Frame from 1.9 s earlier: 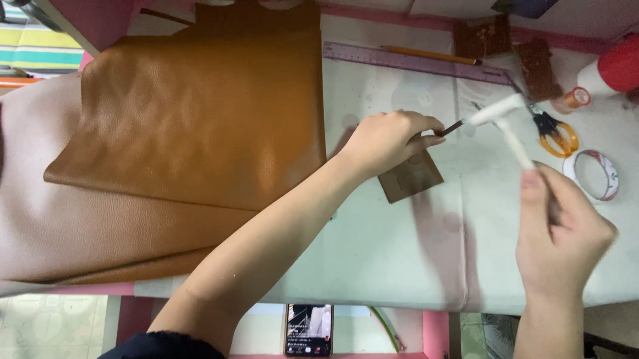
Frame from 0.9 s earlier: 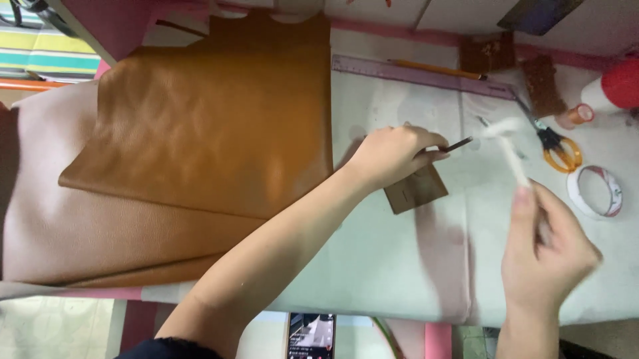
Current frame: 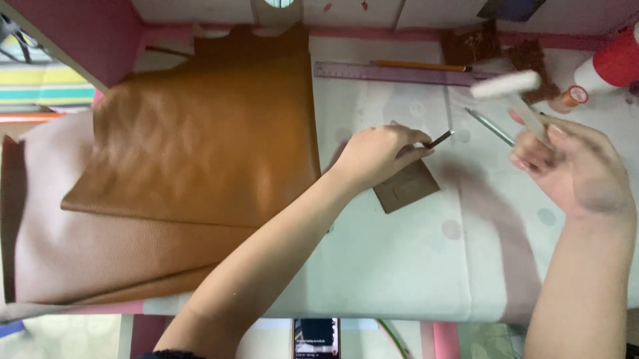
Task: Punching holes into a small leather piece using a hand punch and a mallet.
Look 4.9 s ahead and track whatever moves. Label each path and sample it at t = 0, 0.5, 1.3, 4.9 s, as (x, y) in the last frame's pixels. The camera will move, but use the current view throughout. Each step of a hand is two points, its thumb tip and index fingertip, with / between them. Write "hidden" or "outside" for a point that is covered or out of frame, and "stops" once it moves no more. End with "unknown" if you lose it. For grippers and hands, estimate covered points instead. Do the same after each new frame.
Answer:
white mallet: (521, 107) (514, 78) (479, 121) (511, 97)
right hand: (551, 129)/(513, 115) (555, 87)/(565, 107) (539, 93)/(528, 96) (545, 111)/(545, 116)

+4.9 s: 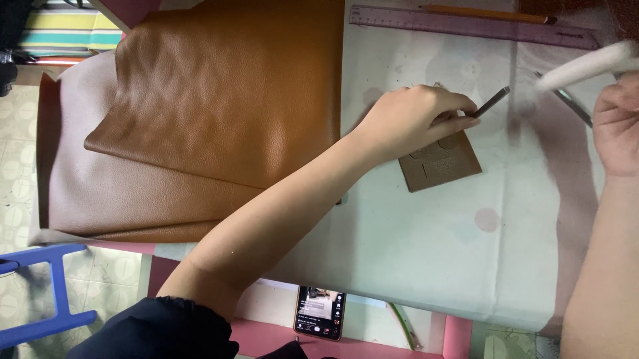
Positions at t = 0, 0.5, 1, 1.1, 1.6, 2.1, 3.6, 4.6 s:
white mallet: (611, 61) (615, 64) (619, 68) (581, 84) (579, 73) (577, 73) (567, 70) (582, 72)
left hand: (474, 119)/(470, 120) (475, 121)/(469, 121) (474, 121)/(468, 123) (474, 121)/(469, 124) (475, 123)/(470, 121) (474, 124)/(469, 123) (485, 128)/(501, 116) (483, 128)/(499, 120)

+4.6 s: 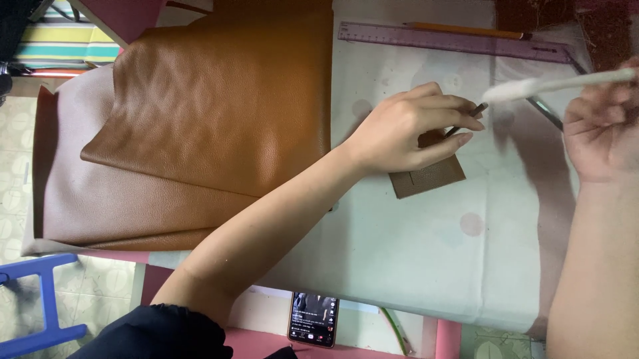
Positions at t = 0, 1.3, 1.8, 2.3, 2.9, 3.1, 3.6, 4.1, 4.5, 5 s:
white mallet: (557, 84) (531, 97) (588, 77) (611, 75) (521, 103) (594, 78) (585, 80) (540, 83) (560, 91) (522, 101)
left hand: (464, 136)/(480, 129) (460, 137)/(465, 140) (461, 138)/(464, 138) (461, 137)/(458, 141) (459, 136)/(444, 147) (458, 138)/(454, 144) (458, 137)/(450, 145) (457, 138)/(454, 146) (459, 138)/(458, 143) (458, 140)/(464, 140)
right hand: outside/(635, 72) (620, 63)/(611, 81) (636, 86)/(632, 84) outside (603, 72)/(613, 88) (637, 100)/outside (636, 91)/(632, 73) (622, 73)/(622, 83) (632, 84)/(628, 77) (619, 65)/(620, 85)

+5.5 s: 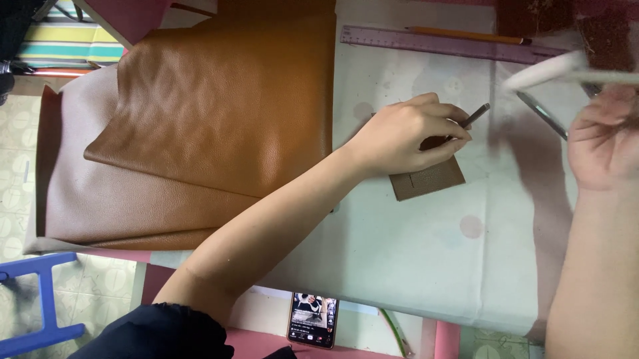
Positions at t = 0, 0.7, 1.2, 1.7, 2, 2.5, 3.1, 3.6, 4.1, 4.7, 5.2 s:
white mallet: (584, 75) (544, 92) (543, 86) (547, 85) (544, 85) (547, 88) (593, 84) (582, 75) (583, 90) (560, 99) (574, 86)
left hand: (461, 142)/(466, 144) (460, 142)/(467, 142) (460, 141)/(479, 134) (455, 137)/(493, 120) (448, 135)/(497, 115) (459, 133)/(496, 115) (456, 133)/(496, 117) (455, 129)/(494, 117) (454, 129)/(492, 118) (451, 129)/(482, 123) (452, 129)/(489, 120)
right hand: outside (620, 67)/(625, 84) (617, 65)/(618, 88) (623, 65)/(626, 90) (620, 67)/(624, 95) (627, 65)/(626, 94) outside outside outside (637, 80)/(632, 94) (631, 82)/(633, 91)

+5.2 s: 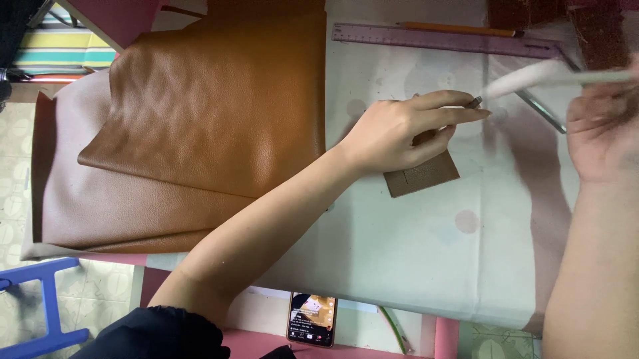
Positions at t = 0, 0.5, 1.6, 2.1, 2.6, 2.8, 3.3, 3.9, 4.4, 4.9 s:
white mallet: (569, 78) (540, 89) (623, 33) (589, 68) (535, 76) (573, 77) (585, 73) (528, 91) (532, 89) (558, 63)
left hand: (446, 124)/(482, 114) (446, 124)/(480, 116) (449, 128)/(484, 117) (452, 144)/(480, 131) (455, 140)/(486, 125) stops
right hand: (627, 72)/(630, 80) (628, 73)/(633, 81) outside outside outside outside outside (631, 69)/outside (636, 73)/outside outside

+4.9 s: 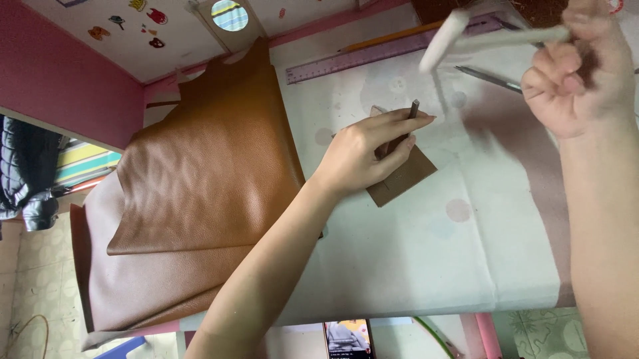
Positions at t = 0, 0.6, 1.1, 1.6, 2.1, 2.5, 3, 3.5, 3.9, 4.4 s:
white mallet: (484, 41) (478, 71) (465, 72) (473, 70) (460, 77) (473, 53) (468, 67) (466, 71) (475, 66) (511, 21)
metal hand punch: (408, 123) (410, 122) (408, 123) (409, 123) (409, 123) (409, 122) (409, 123) (410, 123) (410, 124) (397, 110)
left hand: (407, 137)/(429, 121) (406, 138)/(429, 121) (405, 139)/(427, 122) (405, 139)/(430, 121) (406, 140)/(429, 122) (407, 139)/(429, 121) (406, 140)/(429, 122) (406, 140)/(430, 123) (402, 141)/(429, 124) (391, 123)/(415, 106)
right hand: (563, 23)/(588, 36) (566, 22)/(593, 31) (562, 25)/(590, 41) (564, 25)/(591, 39) (553, 29)/(579, 41) (564, 21)/(584, 33) (561, 26)/(590, 42) (558, 25)/(587, 37) (561, 25)/(585, 35) (597, 10)/(603, 38)

